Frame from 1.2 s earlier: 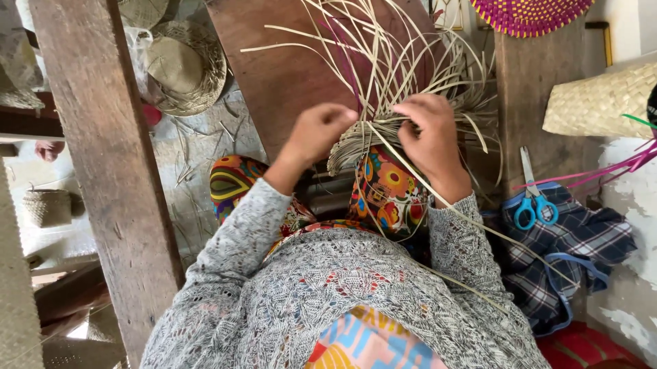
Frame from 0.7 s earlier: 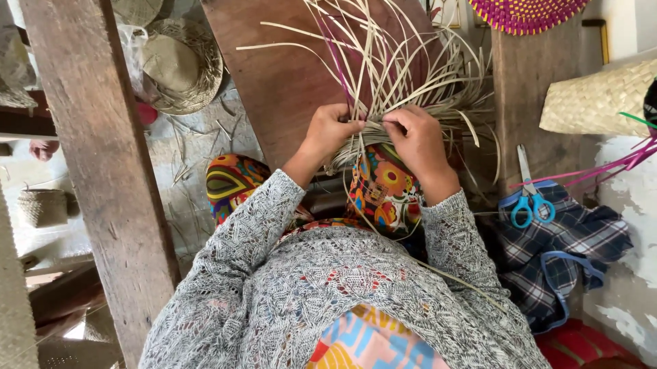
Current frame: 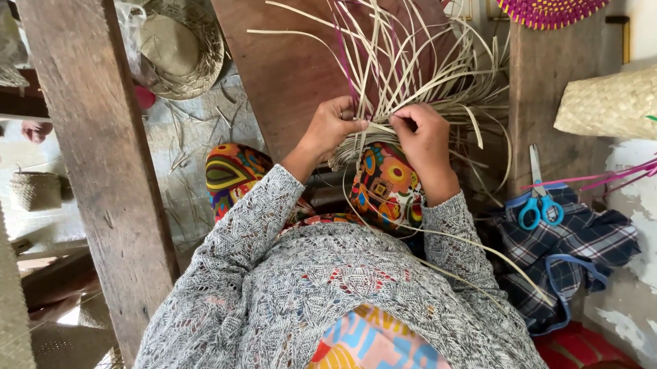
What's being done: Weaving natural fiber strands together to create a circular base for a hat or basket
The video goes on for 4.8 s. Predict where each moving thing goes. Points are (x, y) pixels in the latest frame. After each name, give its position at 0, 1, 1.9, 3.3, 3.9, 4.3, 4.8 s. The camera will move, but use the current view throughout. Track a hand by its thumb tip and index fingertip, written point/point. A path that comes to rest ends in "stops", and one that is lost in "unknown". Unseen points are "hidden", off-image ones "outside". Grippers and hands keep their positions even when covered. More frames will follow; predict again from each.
left hand: (375, 125)/(372, 104) (370, 123)/(365, 102) (343, 127)/(335, 127) (347, 123)/(354, 123) (358, 121)/(358, 117) (359, 123)/(360, 119) (360, 126)/(361, 120)
right hand: (392, 117)/(392, 117) (374, 124)/(374, 125) (373, 124)/(365, 123) (365, 119)/(362, 114) (382, 122)/(378, 113) (375, 123)/(372, 117) (372, 130)/(379, 127)

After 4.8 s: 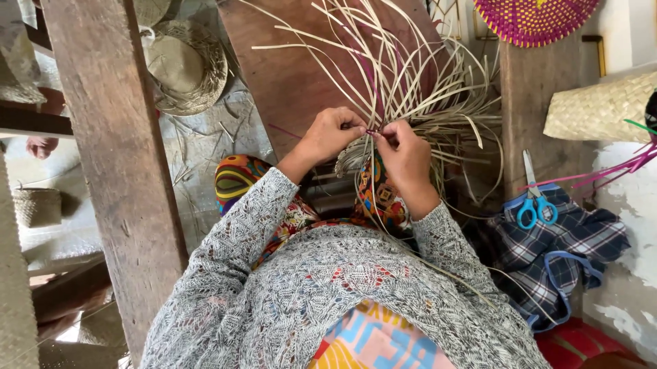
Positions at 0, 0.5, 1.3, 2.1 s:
right hand: (377, 136)/(384, 132) (376, 126)/(374, 143) (377, 120)/(374, 120) (444, 140)/(446, 142)

